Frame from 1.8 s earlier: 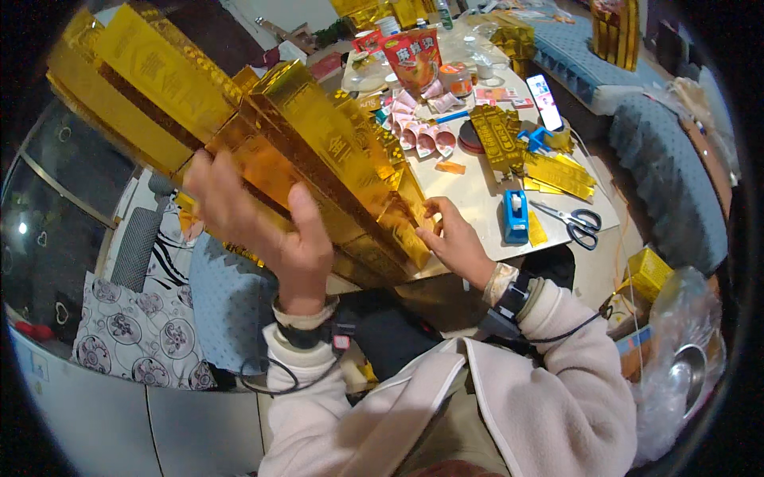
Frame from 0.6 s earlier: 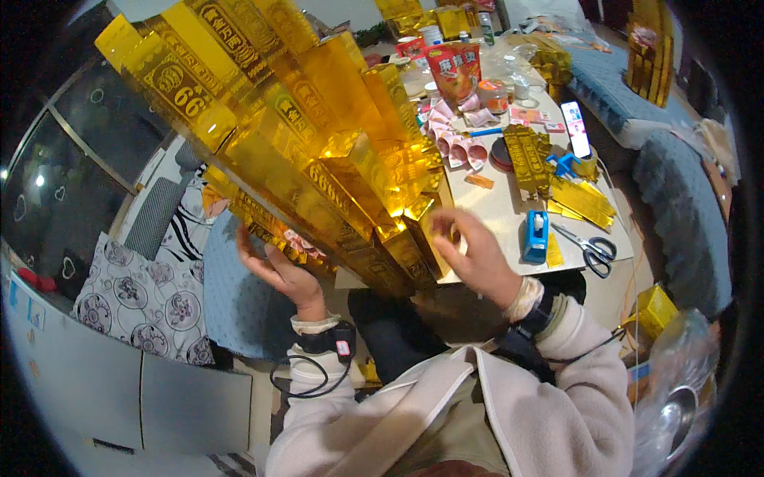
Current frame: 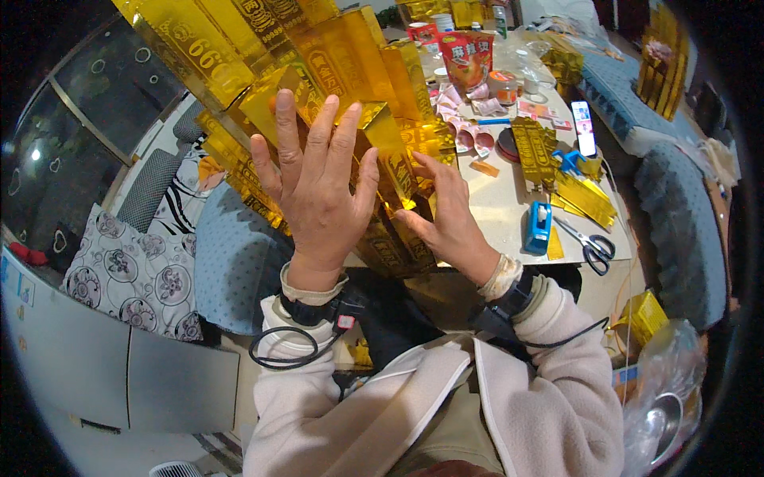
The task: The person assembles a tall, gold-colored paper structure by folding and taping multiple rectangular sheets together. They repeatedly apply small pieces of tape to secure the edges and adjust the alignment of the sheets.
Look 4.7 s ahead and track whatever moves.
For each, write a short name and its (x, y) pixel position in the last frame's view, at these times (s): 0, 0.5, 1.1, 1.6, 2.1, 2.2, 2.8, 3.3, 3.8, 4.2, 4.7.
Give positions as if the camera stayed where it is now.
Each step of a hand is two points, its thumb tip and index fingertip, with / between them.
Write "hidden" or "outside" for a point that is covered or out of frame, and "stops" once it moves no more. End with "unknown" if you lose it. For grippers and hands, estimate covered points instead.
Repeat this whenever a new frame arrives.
tall gold paper structure: (328, 125) (328, 125) (336, 136) (341, 139) (339, 134) (338, 133) (338, 130) (336, 143) (337, 146) (338, 142) (337, 138)
left hand: (370, 151)/(354, 109) (368, 163)/(354, 118) (392, 248)/(398, 227) (399, 243)/(403, 220) (399, 241)/(403, 217) (400, 241)/(403, 217) (396, 244)/(402, 218) (389, 254)/(398, 233) stops
right hand: (401, 215)/(420, 154) (398, 205)/(416, 155) (424, 176)/(414, 149) (413, 187)/(404, 147) (401, 193)/(395, 170) (399, 187)/(393, 166) (409, 206)/(391, 167) (407, 219)/(399, 167) (407, 220)/(401, 160) (410, 211)/(406, 151) (414, 215)/(408, 155)

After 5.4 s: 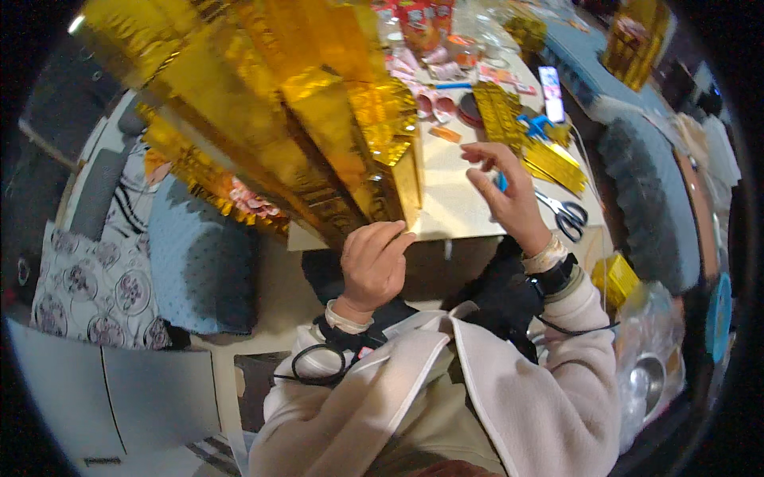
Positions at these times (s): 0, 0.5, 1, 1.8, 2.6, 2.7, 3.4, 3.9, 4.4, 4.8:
tall gold paper structure: (286, 101) (304, 125) stops
small clear tape roll: (448, 248) hidden hidden (445, 250) (452, 252) (451, 252) (447, 260) (447, 272) (442, 272) (451, 275)
left hand: (395, 248)/(410, 234) (486, 237)/(489, 231) (475, 244)/(481, 243) (446, 245)/(446, 231) (446, 245)/(450, 247) (447, 245)/(452, 247) (442, 254)/(449, 250) (451, 256)/(456, 258) (446, 249)/(451, 256) (453, 262)/(457, 260)
right hand: (472, 176)/(469, 153) (520, 208)/(519, 201) (518, 200)/(515, 203) (479, 259)/(479, 261) (469, 255)/(469, 251) (470, 254)/(471, 248) (451, 266)/(458, 271) (459, 241)/(463, 245) (449, 236)/(449, 250) (444, 234)/(449, 246)

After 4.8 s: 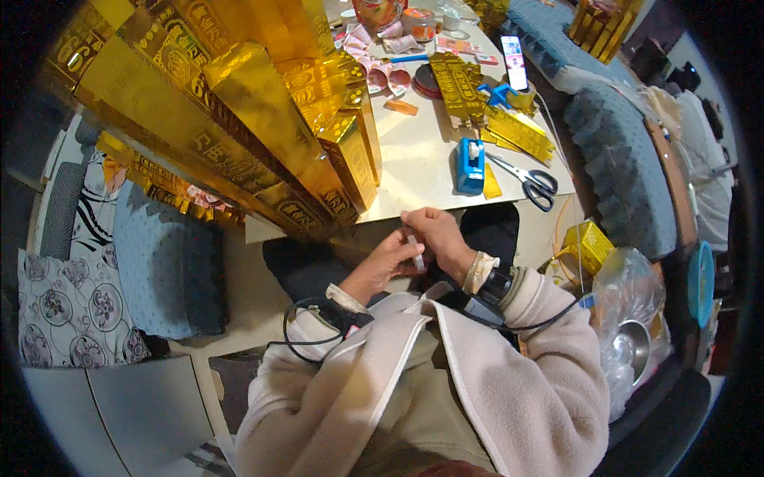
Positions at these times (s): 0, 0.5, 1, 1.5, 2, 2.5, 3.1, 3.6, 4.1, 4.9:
small clear tape roll: (417, 253) (420, 243) (418, 243) (415, 242) (419, 232) (417, 229) (411, 227) stops
black-handled scissors: (528, 181) (528, 181) (528, 181) (528, 181) (528, 181) (528, 181) (528, 181) (528, 181) (525, 180) (507, 178)
left hand: (418, 240)/(421, 237) (423, 238)/(431, 227) (420, 232)/(426, 228) (417, 234)/(420, 239) (413, 224)/(415, 227) (414, 216)/(403, 211) (410, 190)/(397, 167) (406, 164)/(404, 163) stops
right hand: (405, 211)/(412, 223) (423, 189)/(426, 192) (422, 179)/(425, 181) (418, 163)/(422, 165) (415, 163)/(418, 164) (414, 163)/(418, 164) (413, 164)/(417, 163) (419, 155)/(422, 152) (536, 190)/(536, 179) (511, 204)/(514, 171)

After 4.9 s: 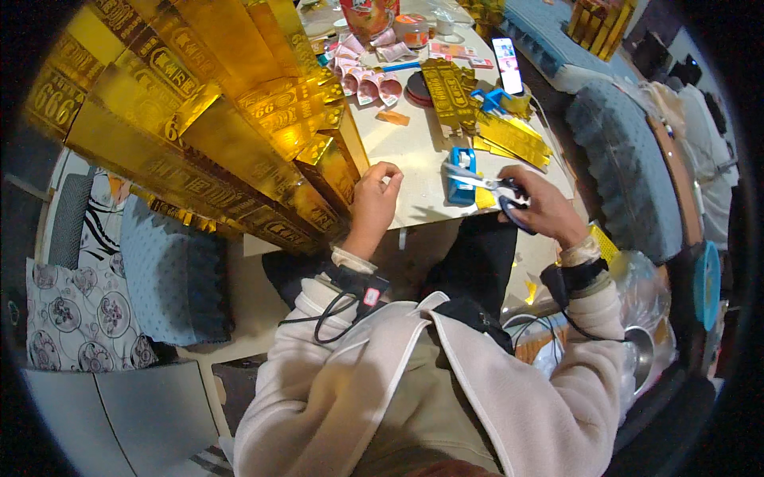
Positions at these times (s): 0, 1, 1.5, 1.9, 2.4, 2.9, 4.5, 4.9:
tall gold paper structure: (217, 129) (217, 129) (217, 129) (217, 129) (217, 129) (217, 129) (194, 108) (192, 109)
black-handled scissors: (497, 188) (444, 195) (515, 173) (519, 180) (520, 189) stops
small piece of clear tape: hidden (388, 184) (389, 186) (396, 200) (370, 209) (355, 226) (306, 179) (313, 178)
left hand: (398, 176)/(395, 174) (399, 174)/(396, 173) (393, 178)/(392, 176) (401, 198)/(399, 194) (371, 210)/(367, 203) (350, 227)/(347, 222) (230, 175)/(215, 103) (246, 173)/(215, 107)
right hand: (503, 214)/(506, 180) (454, 214)/(451, 188) (518, 189)/(521, 164) (533, 196)/(530, 177) (392, 235)/(391, 203) (360, 232)/(365, 204) (313, 182)/(321, 158) (316, 182)/(325, 159)

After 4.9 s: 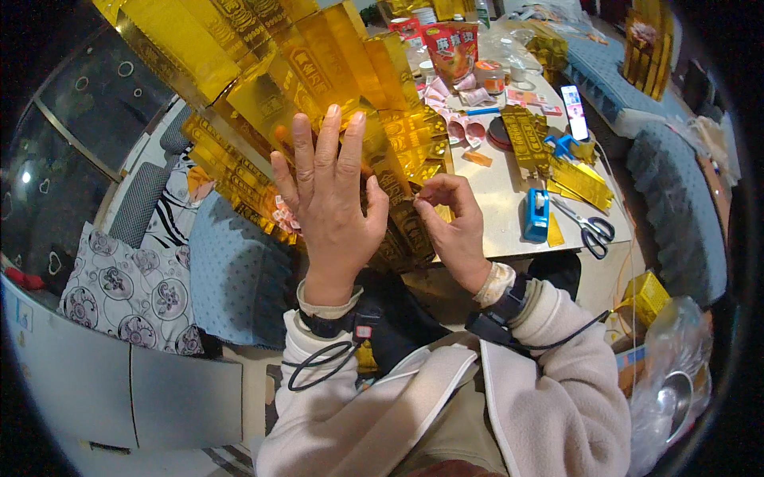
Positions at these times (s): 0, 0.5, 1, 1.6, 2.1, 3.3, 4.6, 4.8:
small piece of clear tape: (417, 199) (412, 208) (401, 204) (397, 200) (403, 214) hidden hidden hidden
right hand: (418, 203)/(429, 183) (413, 213)/(416, 208) (402, 206)/(403, 206) (399, 201)/(408, 210) (406, 217)/(419, 235) (424, 209)/(425, 200) (428, 208)/(425, 194) (437, 194)/(443, 180)

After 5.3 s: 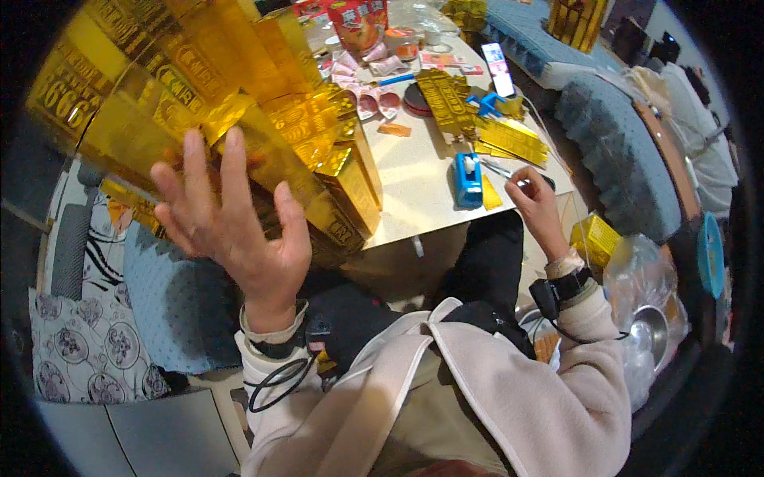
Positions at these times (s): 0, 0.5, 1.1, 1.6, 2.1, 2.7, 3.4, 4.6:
left hand: (276, 187)/(237, 133) (342, 250)/(360, 221) (354, 266)/(367, 258) (414, 284)/(423, 284) (448, 279)/(456, 281) (428, 282)/(437, 282) (407, 277)/(416, 276) (416, 247)/(412, 231)
right hand: (506, 186)/(513, 186) (511, 216)/(512, 215) (513, 213)/(512, 213) (485, 229)/(485, 231) (457, 230)/(462, 244) (454, 257)/(452, 256) (485, 252)/(471, 238) (478, 223)/(479, 227)

